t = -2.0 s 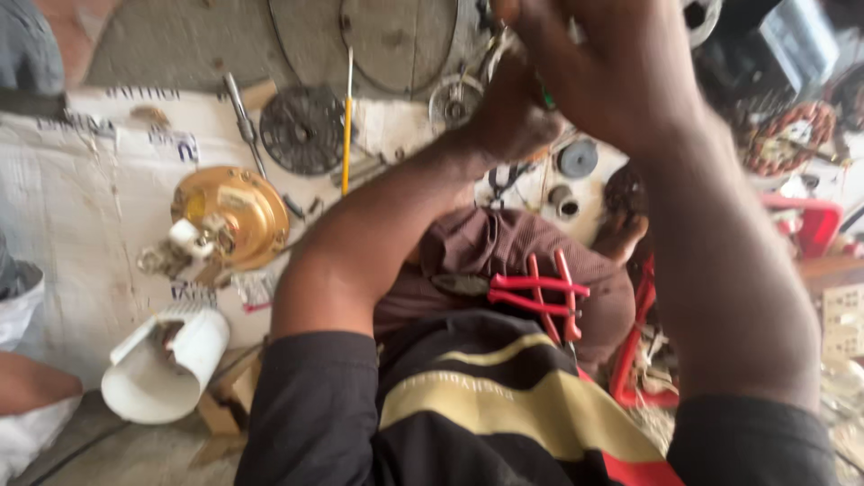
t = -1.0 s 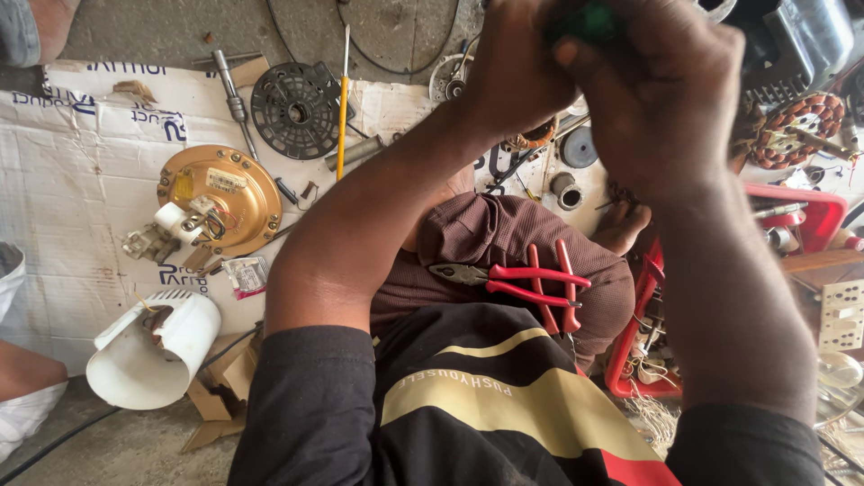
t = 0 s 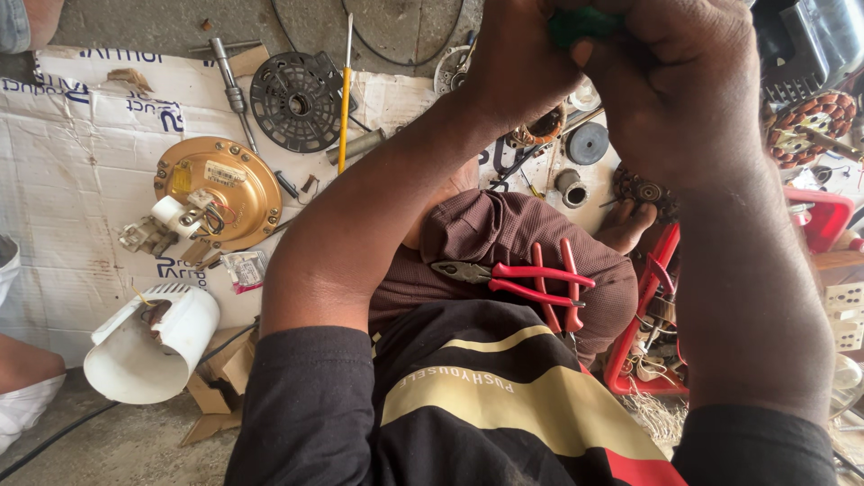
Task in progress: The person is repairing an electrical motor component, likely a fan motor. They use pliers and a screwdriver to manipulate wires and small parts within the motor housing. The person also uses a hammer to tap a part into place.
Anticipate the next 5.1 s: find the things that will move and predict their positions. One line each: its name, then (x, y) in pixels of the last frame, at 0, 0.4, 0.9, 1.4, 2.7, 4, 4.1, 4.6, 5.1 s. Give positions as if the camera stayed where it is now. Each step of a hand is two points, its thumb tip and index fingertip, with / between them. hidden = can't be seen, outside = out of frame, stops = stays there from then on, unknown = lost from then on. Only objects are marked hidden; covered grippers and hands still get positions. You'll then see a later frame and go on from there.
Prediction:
long screwdriver with green handle and yellow shaft: (570, 30) (565, 39) (560, 38) (607, 28) (593, 33) (559, 28) stops
left hand: (599, 40)/(605, 15) (593, 46)/(576, 25) (594, 54)/(585, 26) (625, 43)/(605, 42) (603, 23)/(608, 47) (571, 44)/(580, 22) (571, 45)/(578, 15) (579, 42)/(589, 17) (578, 42)/(589, 22)
right hand: (608, 55)/(588, 26) (603, 63)/(570, 44) (594, 64)/(568, 28) (644, 56)/(632, 19) (605, 35)/outside (576, 45)/(583, 13) (572, 45)/(581, 16) (584, 42)/(595, 8) (586, 43)/(597, 14)

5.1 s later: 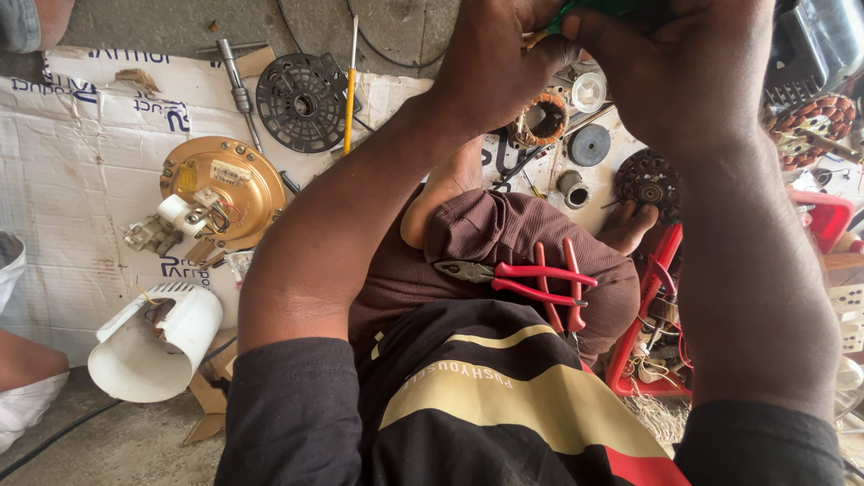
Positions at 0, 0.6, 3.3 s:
left hand: (579, 37)/(590, 16) (567, 45)/(583, 21) (623, 57)/(618, 33)
right hand: (588, 37)/(598, 7) (572, 48)/(594, 27) outside

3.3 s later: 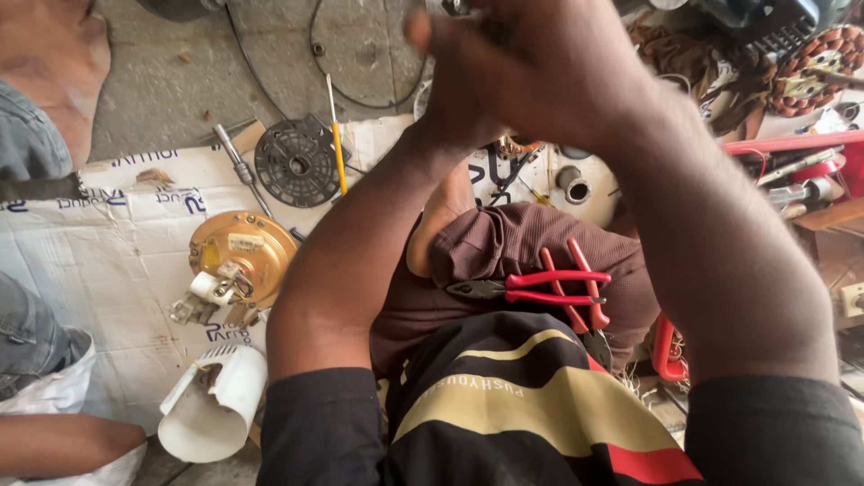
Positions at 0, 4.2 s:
left hand: (548, 72)/(537, 52) (517, 67)/(503, 61)

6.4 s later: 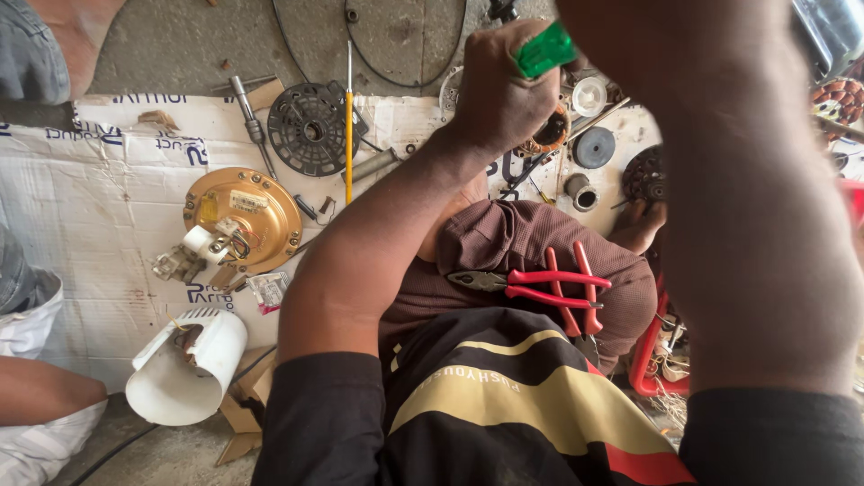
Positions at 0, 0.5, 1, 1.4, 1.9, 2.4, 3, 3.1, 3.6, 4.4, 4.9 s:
long screwdriver with green handle and yellow shaft: (535, 57) (541, 46) (548, 34) (547, 55) (567, 64) (690, 95) (653, 117) (654, 116) (650, 111) (643, 80) (631, 83)
left hand: (549, 41)/(567, 63) (547, 59)/(548, 88) (576, 70)/(549, 70) (511, 88)/(510, 15) (446, 101)/(434, 87) (469, 108)/(465, 90) (461, 108)/(451, 85) (464, 110)/(452, 88) stops

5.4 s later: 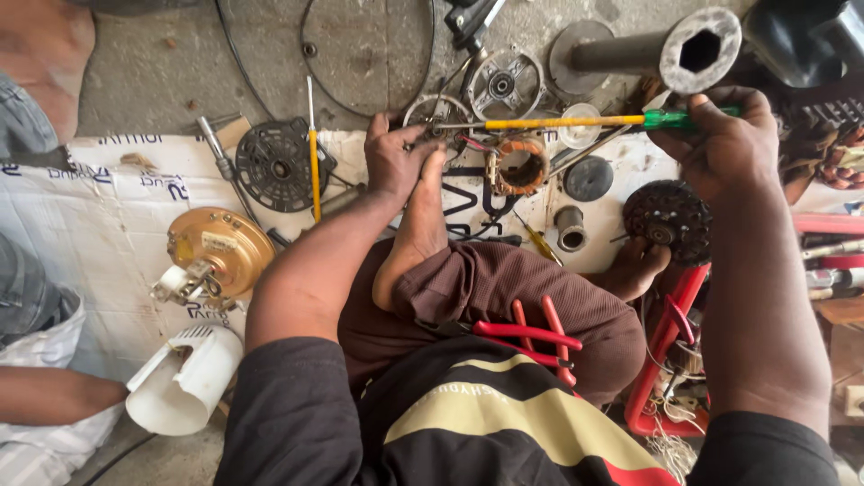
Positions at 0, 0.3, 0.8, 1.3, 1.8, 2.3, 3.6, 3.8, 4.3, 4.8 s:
long screwdriver with green handle and yellow shaft: (601, 121) (620, 139) (685, 325) (635, 388) (596, 364) hidden hidden hidden hidden hidden
small round slotted metal washer: (428, 131) (409, 129) (334, 174) (387, 188) (437, 170) outside outside stops
metal hammer with dark handle: (781, 304) (781, 304) (781, 304) (781, 304) (781, 304) (761, 318) outside outside outside outside
left hand: (438, 140)/(422, 122) (416, 132)/(408, 115) (345, 188)/(329, 160) (367, 194)/(361, 167) (417, 168)/(414, 152) (566, 0)/outside outside outside outside outside
right hand: (704, 96)/(718, 89) (730, 132)/(745, 128) (834, 423)/(815, 412) (675, 450)/(672, 440) (632, 418)/(639, 404) (724, 311)/(756, 310) outside outside outside outside

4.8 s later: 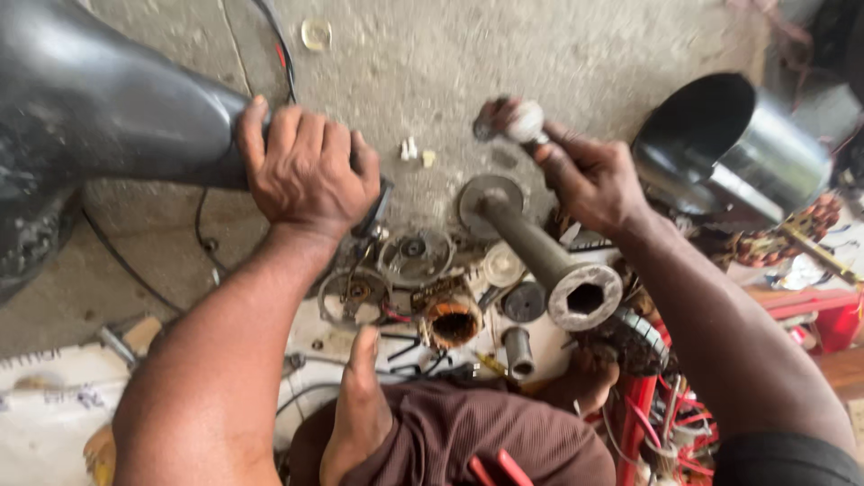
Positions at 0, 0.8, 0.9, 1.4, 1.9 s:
metal hammer with dark handle: (535, 139) (534, 142) (520, 147) (510, 137) (543, 161)
right hand: (545, 148)/(541, 118) (536, 160)/(538, 130) (529, 154)/(532, 127) (533, 154)/(537, 131) (554, 174)/(558, 146)

